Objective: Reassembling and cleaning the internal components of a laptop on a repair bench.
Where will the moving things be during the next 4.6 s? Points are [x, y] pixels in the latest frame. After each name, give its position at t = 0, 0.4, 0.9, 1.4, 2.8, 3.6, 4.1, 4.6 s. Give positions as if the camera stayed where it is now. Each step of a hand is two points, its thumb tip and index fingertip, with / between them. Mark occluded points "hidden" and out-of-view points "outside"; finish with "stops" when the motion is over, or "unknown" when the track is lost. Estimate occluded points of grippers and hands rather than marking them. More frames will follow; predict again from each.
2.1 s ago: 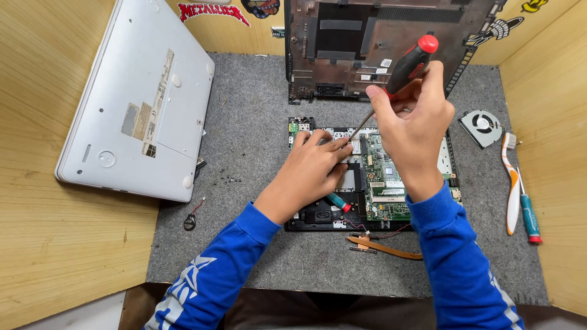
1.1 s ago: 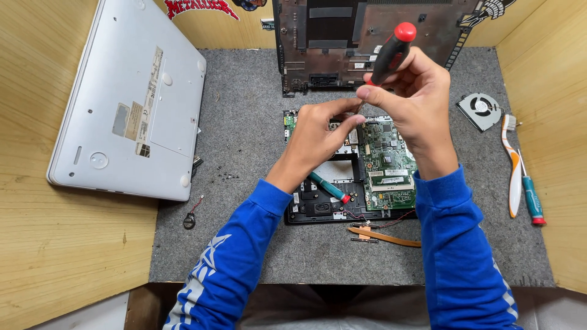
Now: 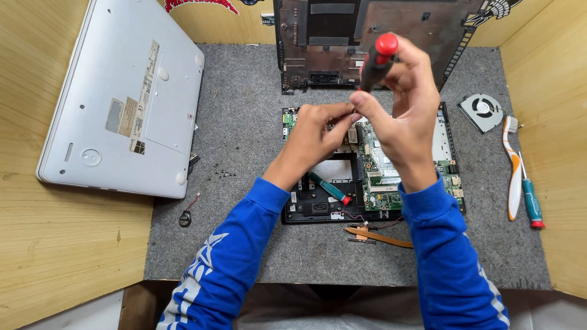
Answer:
red and black screwdriver: [374, 70] [373, 61] [383, 61] [385, 58] [356, 58] [362, 55] [480, 67] [512, 175]
left hand: [358, 117]/[364, 116] [361, 112]/[361, 105] [362, 115]/[362, 113] [356, 113]/[361, 113] [349, 114]/[359, 108] [353, 106]/[353, 110] [349, 115]/[350, 95] [348, 140]/[349, 122]
right hand: [349, 92]/[386, 41] [348, 89]/[383, 77] [348, 85]/[388, 69] [350, 93]/[362, 55] [337, 101]/[348, 68] [347, 89]/[351, 76] [438, 66]/[448, 58] [498, 195]/[470, 163]

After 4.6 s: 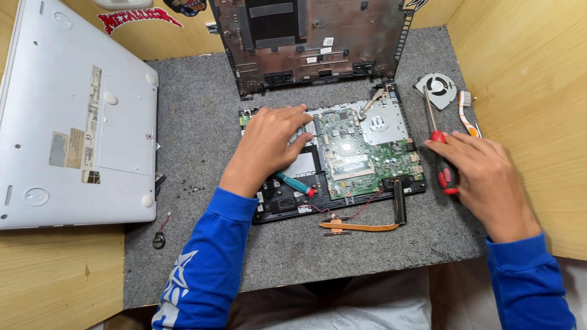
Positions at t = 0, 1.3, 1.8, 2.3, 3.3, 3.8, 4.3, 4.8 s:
red and black screwdriver: [442, 154] [419, 127] stops
orange and white toothbrush: [471, 130] [406, 142] [395, 143] [404, 126] [401, 150] [401, 148] [409, 142] [359, 123]
left hand: [310, 137]/[309, 119] [307, 125]/[307, 106] stops
right hand: [459, 171]/[429, 144] [422, 160]/[413, 138] [397, 151]/[404, 152] [411, 134]/[421, 136] [407, 160]/[420, 163] [405, 159]/[418, 165] [413, 152]/[425, 156] [364, 130]/[372, 132]

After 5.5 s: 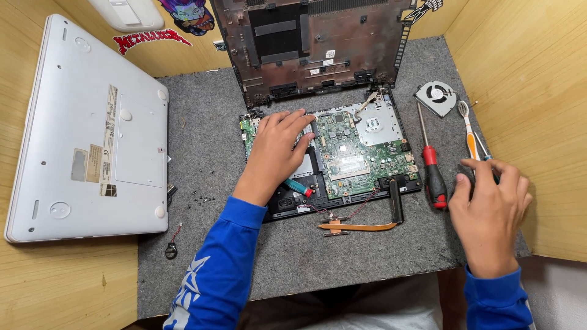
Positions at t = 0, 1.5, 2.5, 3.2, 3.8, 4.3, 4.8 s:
red and black screwdriver: [431, 163] [397, 109] [415, 103] [417, 106] stops
left hand: [311, 135]/[313, 117] [181, 219]/[184, 200] [321, 140]/[326, 149] [320, 137]/[324, 150] [321, 139]/[324, 152] [321, 140]/[324, 153] [323, 142]/[329, 149]
right hand: [463, 180]/[467, 164] [429, 114]/[411, 102] [422, 96]/[424, 88] [412, 106]/[430, 93] [410, 107]/[426, 93] [409, 108]/[425, 95] [403, 112]/[426, 95]

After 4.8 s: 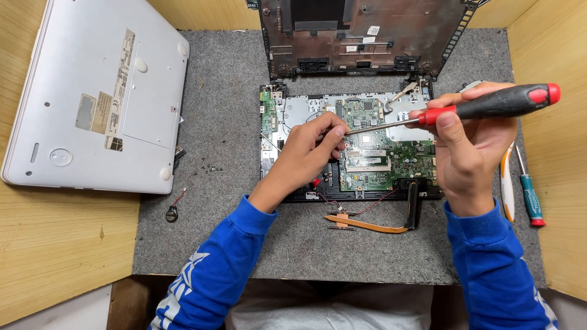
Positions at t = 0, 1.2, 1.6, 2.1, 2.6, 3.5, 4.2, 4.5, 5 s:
red and black screwdriver: [459, 112] [440, 118] [433, 123] [429, 113] [394, 102] [394, 99] [380, 96] [412, 107] [393, 103]
left hand: [343, 130]/[347, 138] [341, 146]/[345, 144] [339, 146]/[348, 145] [360, 136]/[367, 126] [370, 140]/[374, 132] [356, 137]/[366, 125] [362, 138]/[364, 137] [369, 151]/[371, 139] [355, 141]/[363, 142]
right hand: [441, 111]/[472, 96] [416, 117]/[445, 102] [397, 127]/[418, 117] [384, 115]/[405, 113] [382, 125]/[384, 88] [357, 124]/[369, 104] [367, 121]/[368, 69] [373, 126]/[383, 107] [374, 129]/[379, 92]

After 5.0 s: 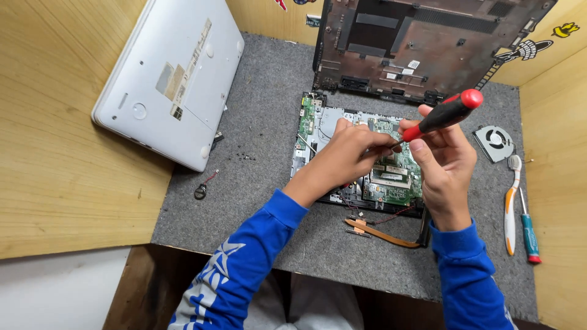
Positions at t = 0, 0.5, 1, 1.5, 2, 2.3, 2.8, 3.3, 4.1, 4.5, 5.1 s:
red and black screwdriver: [433, 121] [432, 118] [436, 129] [445, 135] [437, 134] [449, 137] [486, 139] [507, 140] [499, 140] [493, 143] [491, 153]
left hand: [388, 151]/[395, 153] [392, 146]/[394, 149] [395, 153]/[397, 153] [397, 159]/[390, 157] [273, 137]/[281, 123] [228, 158]/[231, 159] [330, 139]/[329, 147] [377, 120]/[377, 137] [387, 127]/[379, 138] [374, 115]/[379, 120] [372, 118]/[375, 129]
right hand: [412, 140]/[421, 110] [405, 137]/[412, 111] [406, 138]/[409, 119] [396, 131]/[408, 137] [399, 141]/[411, 129] [414, 135]/[428, 126] [452, 131]/[464, 127] [477, 131]/[489, 129] [462, 134]/[477, 129] [469, 131]/[474, 130] [453, 139]/[471, 137]

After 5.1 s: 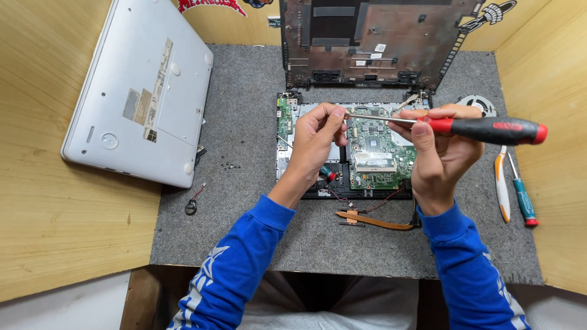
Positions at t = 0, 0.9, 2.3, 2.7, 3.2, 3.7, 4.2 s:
red and black screwdriver: [456, 126] [446, 128] [422, 140] [421, 154] [430, 150] [429, 148] [422, 144]
tiny screw: [348, 114] [366, 176] [370, 186] hidden hidden hidden hidden
left hand: [342, 110]/[347, 120] [361, 148]/[361, 144] [369, 171]/[369, 155] [392, 181]/[384, 179] [393, 182]/[386, 177] [392, 178]/[393, 179] [387, 174]/[382, 180]
right hand: [418, 119]/[436, 114] [408, 141]/[416, 131] [386, 161]/[395, 148] [378, 176]/[393, 162] [393, 172]/[421, 156] [392, 172]/[411, 154] [388, 176]/[397, 140]

